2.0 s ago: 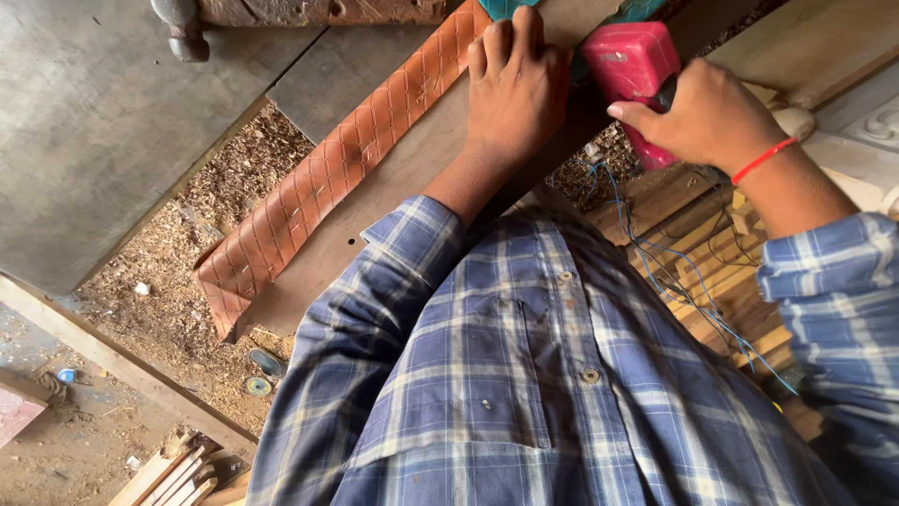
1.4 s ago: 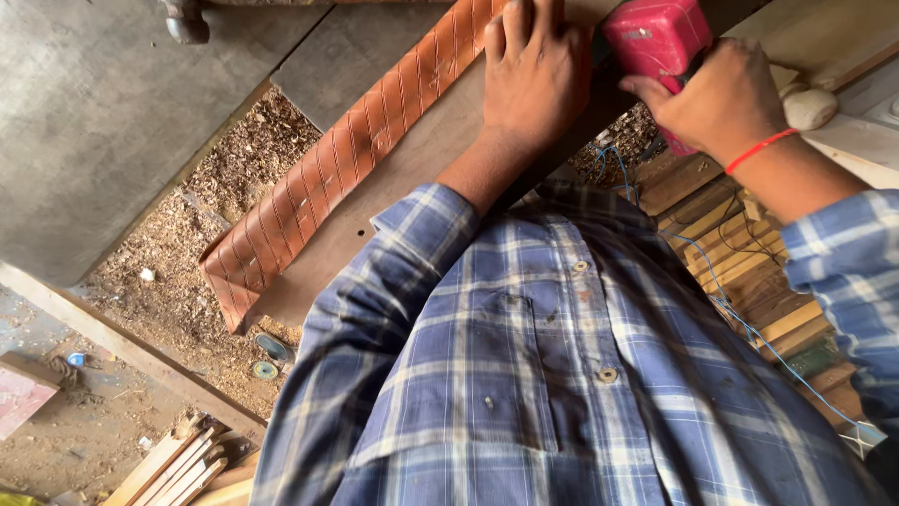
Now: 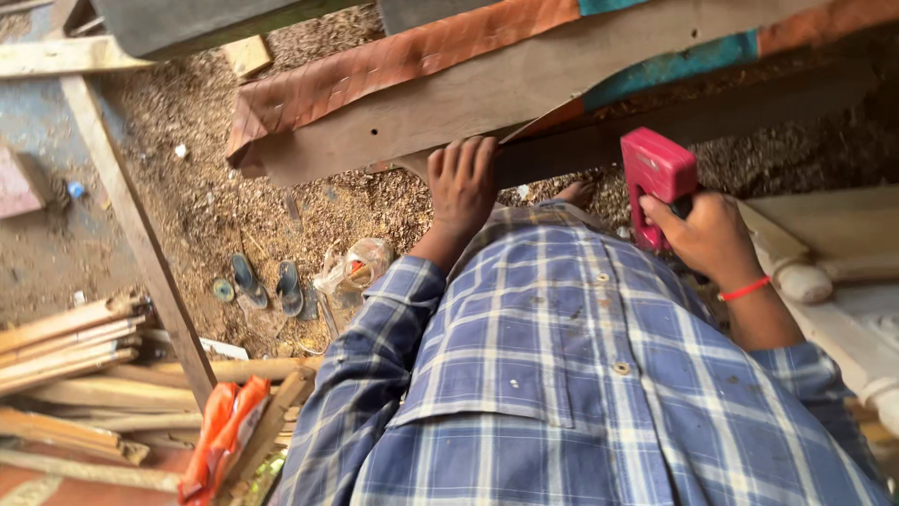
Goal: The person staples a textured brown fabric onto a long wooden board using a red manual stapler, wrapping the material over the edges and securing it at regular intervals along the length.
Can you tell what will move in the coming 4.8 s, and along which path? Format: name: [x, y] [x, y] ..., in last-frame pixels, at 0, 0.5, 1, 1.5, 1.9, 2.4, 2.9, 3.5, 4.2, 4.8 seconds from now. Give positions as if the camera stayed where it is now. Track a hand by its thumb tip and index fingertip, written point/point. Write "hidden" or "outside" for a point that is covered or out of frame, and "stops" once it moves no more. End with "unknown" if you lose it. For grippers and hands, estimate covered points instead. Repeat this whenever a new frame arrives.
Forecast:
red manual stapler: [656, 180] [623, 200] [527, 183] [429, 57] [423, 46] outside stops
quilted brown fabric with teal band: [471, 38] [426, 60] [403, 68] [384, 76] [397, 79] [390, 77] [389, 61] [393, 84] [397, 73] [409, 67]
left hand: [486, 163]/[489, 135] [394, 199]/[367, 192] [313, 198]/[348, 180] [290, 212]/[302, 196] [276, 218]/[290, 207] [286, 198]/[296, 187] [301, 186]/[305, 179] [343, 202]/[314, 211] [333, 206]/[327, 196] [343, 205]/[340, 198]
right hand: [645, 205]/[665, 202] [618, 225]/[631, 224] [527, 215]/[540, 201] [444, 119]/[459, 63] [431, 111]/[431, 46] [444, 171]/[436, 118] [461, 162]/[449, 142] [463, 157]/[460, 158] [442, 154]/[438, 149] [444, 145]/[445, 137]

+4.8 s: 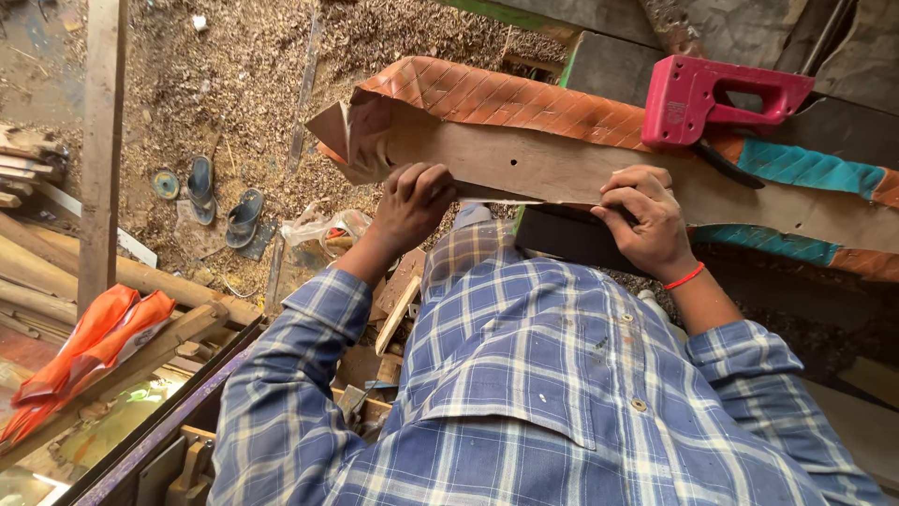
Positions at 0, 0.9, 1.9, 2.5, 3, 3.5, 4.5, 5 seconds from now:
red manual stapler: [719, 101] [719, 101] [719, 101] [719, 101] [719, 101] [719, 101] [719, 101] [786, 101]
quilted brown fabric with teal band: [611, 124] [605, 128] [607, 130] [636, 123] [634, 105] [635, 112] [651, 123] [664, 126]
left hand: [450, 197]/[453, 190] [449, 192]/[450, 181] [484, 174]/[465, 159] [557, 206]/[566, 193] [637, 239]/[646, 203] [683, 204]/[657, 197] [727, 241]/[711, 224] [741, 240]/[715, 226]
right hand: [595, 209]/[605, 204] [557, 208]/[560, 210] [559, 199]/[576, 201] [640, 207]/[662, 182] [683, 214]/[692, 217] [712, 223]/[722, 217] [781, 198]/[805, 188] [731, 159]/[809, 90]

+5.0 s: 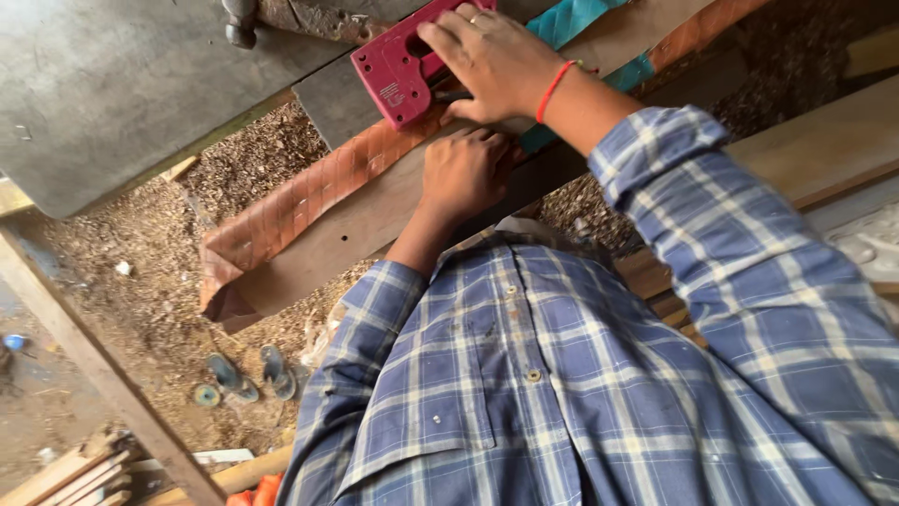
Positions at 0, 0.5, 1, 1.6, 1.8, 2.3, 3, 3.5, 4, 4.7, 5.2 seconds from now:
red manual stapler: [419, 59] [608, 56] [581, 152] [582, 155] [616, 147] [614, 143] [621, 171] [538, 195] [456, 219] [333, 169] hidden
quilted brown fabric with teal band: [382, 146] [390, 133] [391, 126] [401, 128] [419, 122] [429, 126] [438, 112] [357, 143] [301, 151] [355, 105] [328, 140]
left hand: [521, 154]/[499, 158] [514, 148]/[502, 146] [511, 146]/[510, 142] [520, 148]/[519, 143] [548, 159]/[535, 140] [560, 152]/[560, 139] [526, 174]/[529, 153] [381, 260]/[375, 250] [291, 289]/[282, 288] [252, 266]/[245, 264] [187, 330]/[199, 304]
right hand: [451, 112]/[428, 31] [692, 68]/[691, 37] [581, 176]/[599, 176] [580, 174]/[625, 170] [597, 177]/[636, 178] [592, 174]/[632, 159] [614, 192]/[630, 175] [535, 221]/[541, 216] [458, 246]/[471, 226] [363, 219]/[381, 167] unknown

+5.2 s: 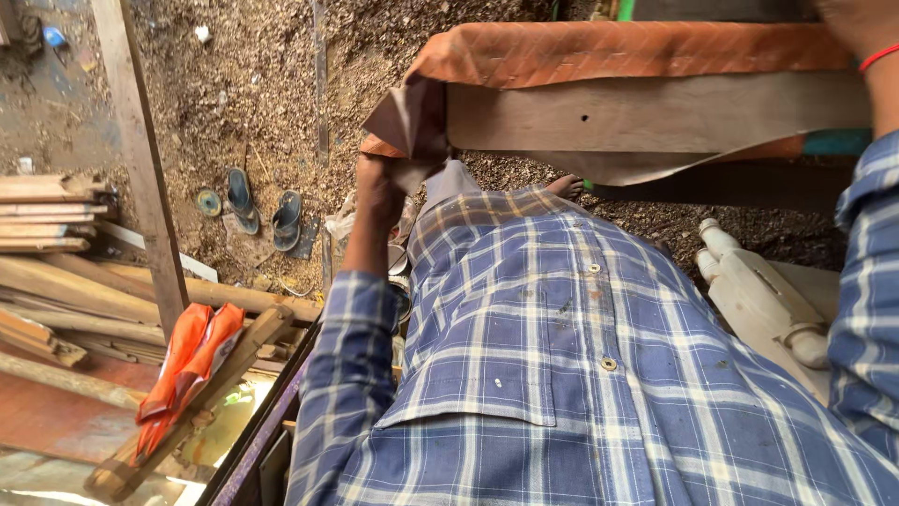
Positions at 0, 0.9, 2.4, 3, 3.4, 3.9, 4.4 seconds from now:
quilted brown fabric with teal band: [688, 49] [716, 67] [717, 60] [726, 63] [740, 49] [737, 47] [728, 55]
left hand: [389, 141]/[407, 124] [363, 143]/[385, 125] [483, 167]/[494, 154] [568, 166]/[581, 149] [617, 174]/[645, 152] [705, 170]/[721, 143] [731, 163]/[708, 148]

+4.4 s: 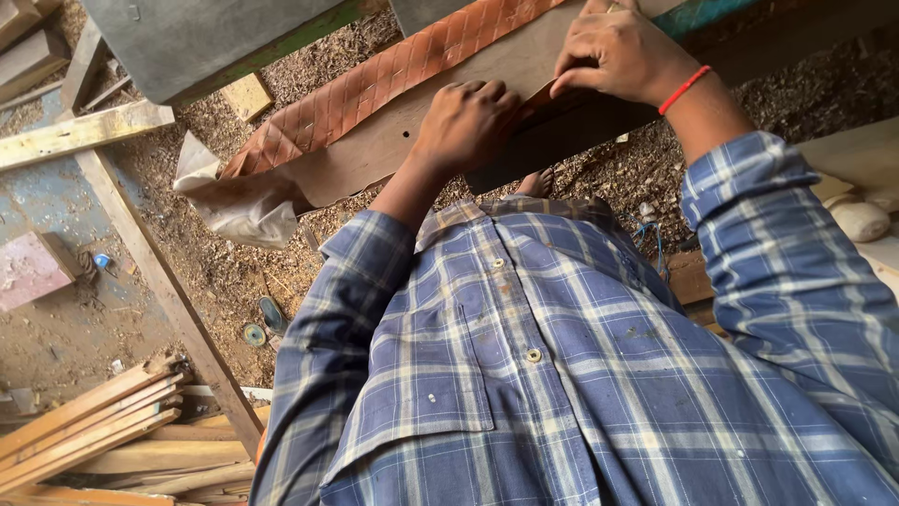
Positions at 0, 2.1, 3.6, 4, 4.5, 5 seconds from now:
red manual stapler: hidden hidden [700, 84] [676, 44] [619, 125] [615, 82]
quilted brown fabric with teal band: [457, 39] [489, 28] outside [497, 12] outside outside
left hand: [526, 115]/[505, 112] [550, 95]/[531, 103] [544, 100]/[548, 89] [553, 91]/[554, 71] [531, 68]/[522, 61] [555, 44]/[537, 46]

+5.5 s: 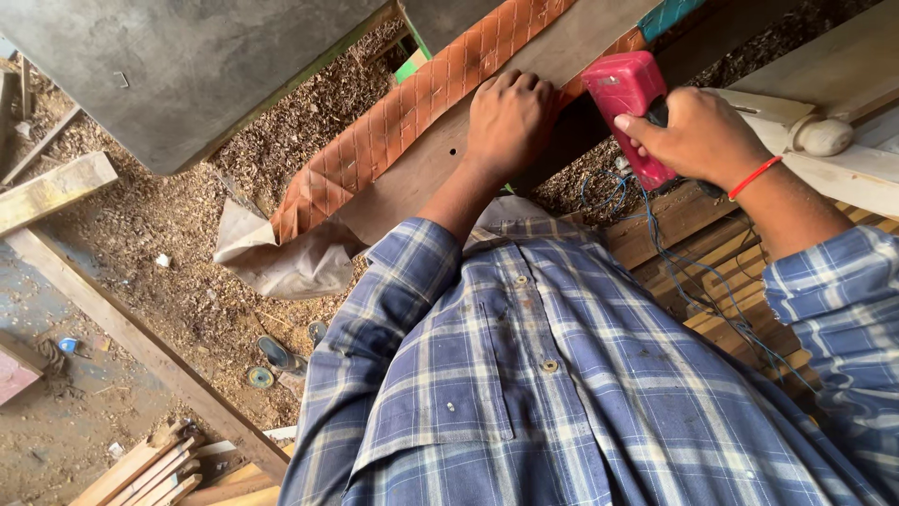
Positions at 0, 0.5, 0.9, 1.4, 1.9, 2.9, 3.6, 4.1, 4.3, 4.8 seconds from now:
red manual stapler: [631, 112] [633, 115] [637, 108] [618, 131] [633, 176] [520, 230] [525, 173] [577, 134] [563, 136] [544, 127]
quilted brown fabric with teal band: [485, 49] [484, 42] [489, 43] [466, 49] [470, 98] [404, 148] [425, 93] [462, 56] [439, 47] [440, 42]
left hand: [556, 102]/[540, 100] [551, 103]/[539, 99] [554, 104]/[543, 99] [546, 109]/[527, 102] [494, 213]/[489, 194] [443, 239]/[431, 242] [463, 165]/[441, 174] [520, 116]/[497, 125] [493, 113]/[472, 122] [494, 109]/[473, 118]
right hand: [621, 128]/[652, 144] [622, 134]/[669, 132] [609, 133]/[673, 122] [607, 153]/[626, 147] [626, 203]/[626, 202] [525, 261]/[541, 236] [518, 192]/[566, 186] [562, 154]/[599, 164] [555, 153]/[583, 166] [536, 149]/[586, 144]

